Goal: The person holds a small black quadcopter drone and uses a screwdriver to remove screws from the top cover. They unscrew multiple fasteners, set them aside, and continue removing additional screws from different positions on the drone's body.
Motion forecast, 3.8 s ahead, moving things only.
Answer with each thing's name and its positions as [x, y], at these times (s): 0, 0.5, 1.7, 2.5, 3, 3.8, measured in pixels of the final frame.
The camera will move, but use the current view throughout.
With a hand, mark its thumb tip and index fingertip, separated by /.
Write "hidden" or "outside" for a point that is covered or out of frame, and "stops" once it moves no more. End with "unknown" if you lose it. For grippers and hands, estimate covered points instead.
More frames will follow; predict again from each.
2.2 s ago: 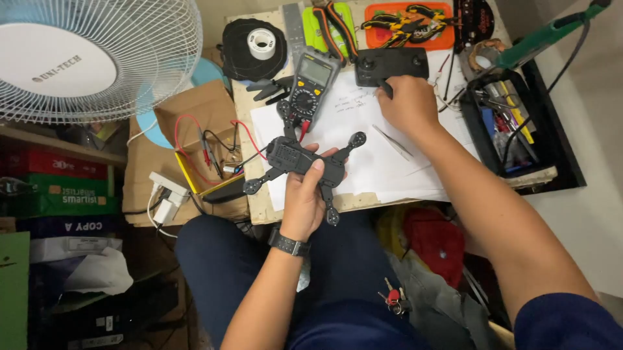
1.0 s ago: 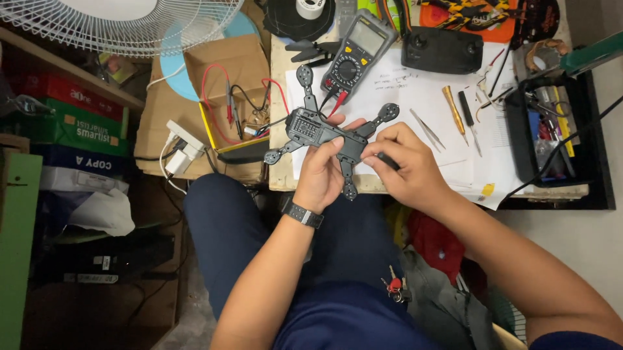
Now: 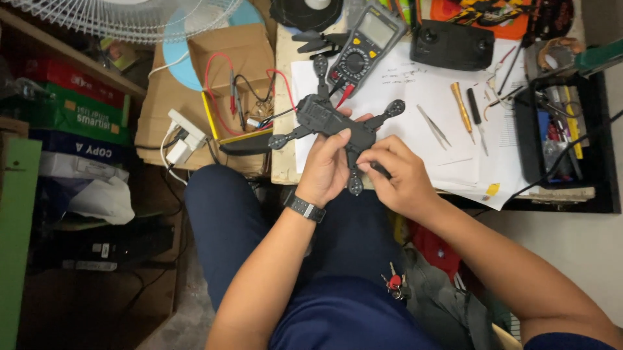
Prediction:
screwdriver with long black handle: [380, 169] [372, 172] [412, 142] [388, 156] [378, 169] [375, 170]
left hand: [348, 131]/[349, 111] [349, 130]/[350, 112] [356, 143]/[351, 126] [358, 142]/[349, 120] stops
right hand: [364, 161]/[360, 160] [365, 164]/[358, 162] [411, 149]/[429, 112] [383, 157]/[381, 147] [374, 169]/[368, 148] [375, 170]/[363, 149]

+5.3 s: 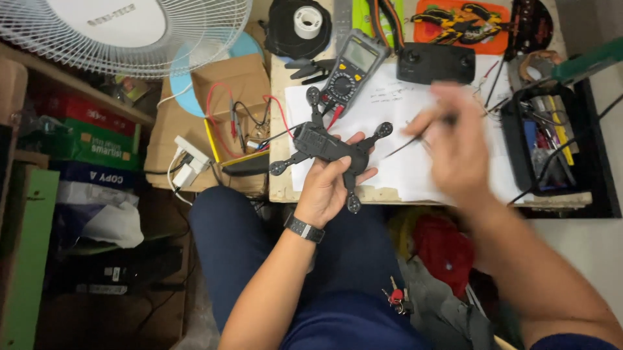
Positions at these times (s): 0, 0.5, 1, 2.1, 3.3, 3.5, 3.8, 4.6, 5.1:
black quadcopter drone: [330, 149] [342, 154] [353, 160] [366, 171] stops
screwdriver with long black handle: [419, 138] [431, 94] [422, 95] [412, 136] [444, 107] [450, 101] [420, 110] [415, 109] [406, 119]
left hand: [351, 162]/[342, 140] [345, 156]/[357, 142] [353, 161]/[365, 138] [378, 181]/[385, 160] [379, 178]/[384, 164] [372, 172]/[380, 165] stops
right hand: [438, 123]/[435, 89] [424, 91]/[419, 87] [419, 93]/[419, 93] [405, 131]/[400, 136] [416, 136]/[400, 99] [441, 105]/[431, 87] [419, 107]/[428, 85] [411, 106]/[414, 89] [389, 121]/[395, 96]

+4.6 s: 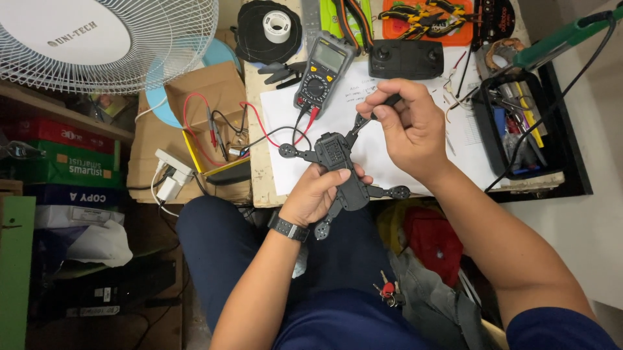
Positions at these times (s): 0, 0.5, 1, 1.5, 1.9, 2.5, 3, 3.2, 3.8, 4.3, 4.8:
screwdriver with long black handle: [384, 107] [375, 118] [375, 111] [371, 112] [370, 113] [369, 115] [372, 115] [374, 114] [370, 113] [376, 112] [415, 64]
left hand: [352, 171]/[360, 166] [351, 171]/[358, 165] [351, 170]/[356, 165] [352, 173]/[358, 166] [352, 173]/[358, 166] [353, 175]/[356, 166] [354, 175]/[357, 166] [353, 174]/[357, 167] [350, 172]/[355, 165] [351, 172]/[357, 166] [331, 162]/[355, 160]
right hand: [379, 105]/[380, 88] [360, 121]/[362, 97] [366, 112]/[365, 89] [366, 115]/[360, 87] [366, 114]/[354, 88] [365, 119]/[358, 95] [369, 117]/[361, 92] [372, 116]/[363, 86] [364, 117]/[359, 93] [368, 118]/[368, 91] [414, 56]/[410, 41]

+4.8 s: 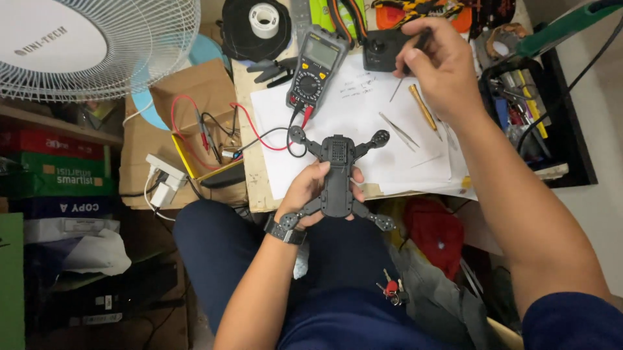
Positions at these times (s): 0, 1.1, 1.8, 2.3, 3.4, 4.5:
black quadcopter drone: [338, 177] [343, 183] [340, 188] [339, 186] [337, 188] [329, 188]
screwdriver with long black handle: [413, 58] [387, 85] [381, 89] [379, 112] [361, 144] [402, 108]
left hand: [328, 165]/[352, 161] [335, 168]/[361, 163] [335, 165]/[361, 148] [337, 164]/[364, 154] [333, 169]/[342, 140] [321, 169]/[342, 138]
right hand: [412, 49]/[406, 34] [386, 86]/[378, 82] [386, 93]/[385, 86] [384, 113]/[382, 110] [353, 139]/[354, 144] [398, 115]/[426, 81]

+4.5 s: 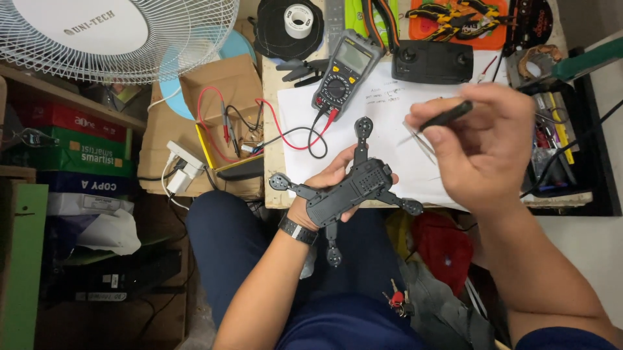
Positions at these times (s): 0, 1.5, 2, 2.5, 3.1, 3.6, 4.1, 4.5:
screwdriver with long black handle: [438, 121] [385, 150] [401, 141] [404, 143] [409, 142] [408, 140] [404, 141] [403, 139]
right hand: [432, 127]/[466, 96] [385, 148]/[381, 133] [396, 134]/[391, 114] [395, 140]/[389, 117] [394, 144]/[396, 116] [388, 143]/[393, 110] [384, 142]/[388, 111] [386, 140]/[385, 112]

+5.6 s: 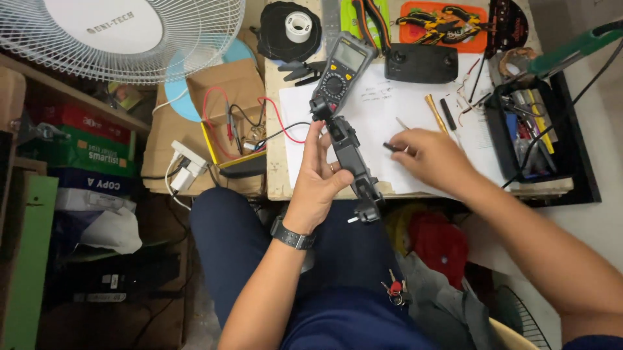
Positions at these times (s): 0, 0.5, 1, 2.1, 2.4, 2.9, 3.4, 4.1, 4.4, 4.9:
black quadcopter drone: [350, 160] [345, 165] [351, 157] [342, 180] [344, 176] [334, 182] [335, 188] [339, 176] [346, 167] [342, 169]
screwdriver with long black handle: [397, 149] [399, 155] [401, 164] stops
left hand: [353, 174]/[318, 120] [351, 176]/[316, 125] [358, 180]/[343, 145] [336, 190]/[339, 159] [339, 195]/[340, 154] [324, 194]/[338, 169] [323, 195]/[338, 171] [328, 186]/[342, 171] [335, 171]/[334, 175] [331, 166]/[332, 168]
right hand: [396, 154]/[392, 142] [375, 158]/[363, 150] [362, 177]/[354, 155] [355, 226]/[347, 187] [352, 223]/[348, 183] [350, 220]/[348, 178] [355, 216]/[348, 173] [363, 199]/[350, 157] [353, 206]/[356, 152] [357, 195]/[351, 158]

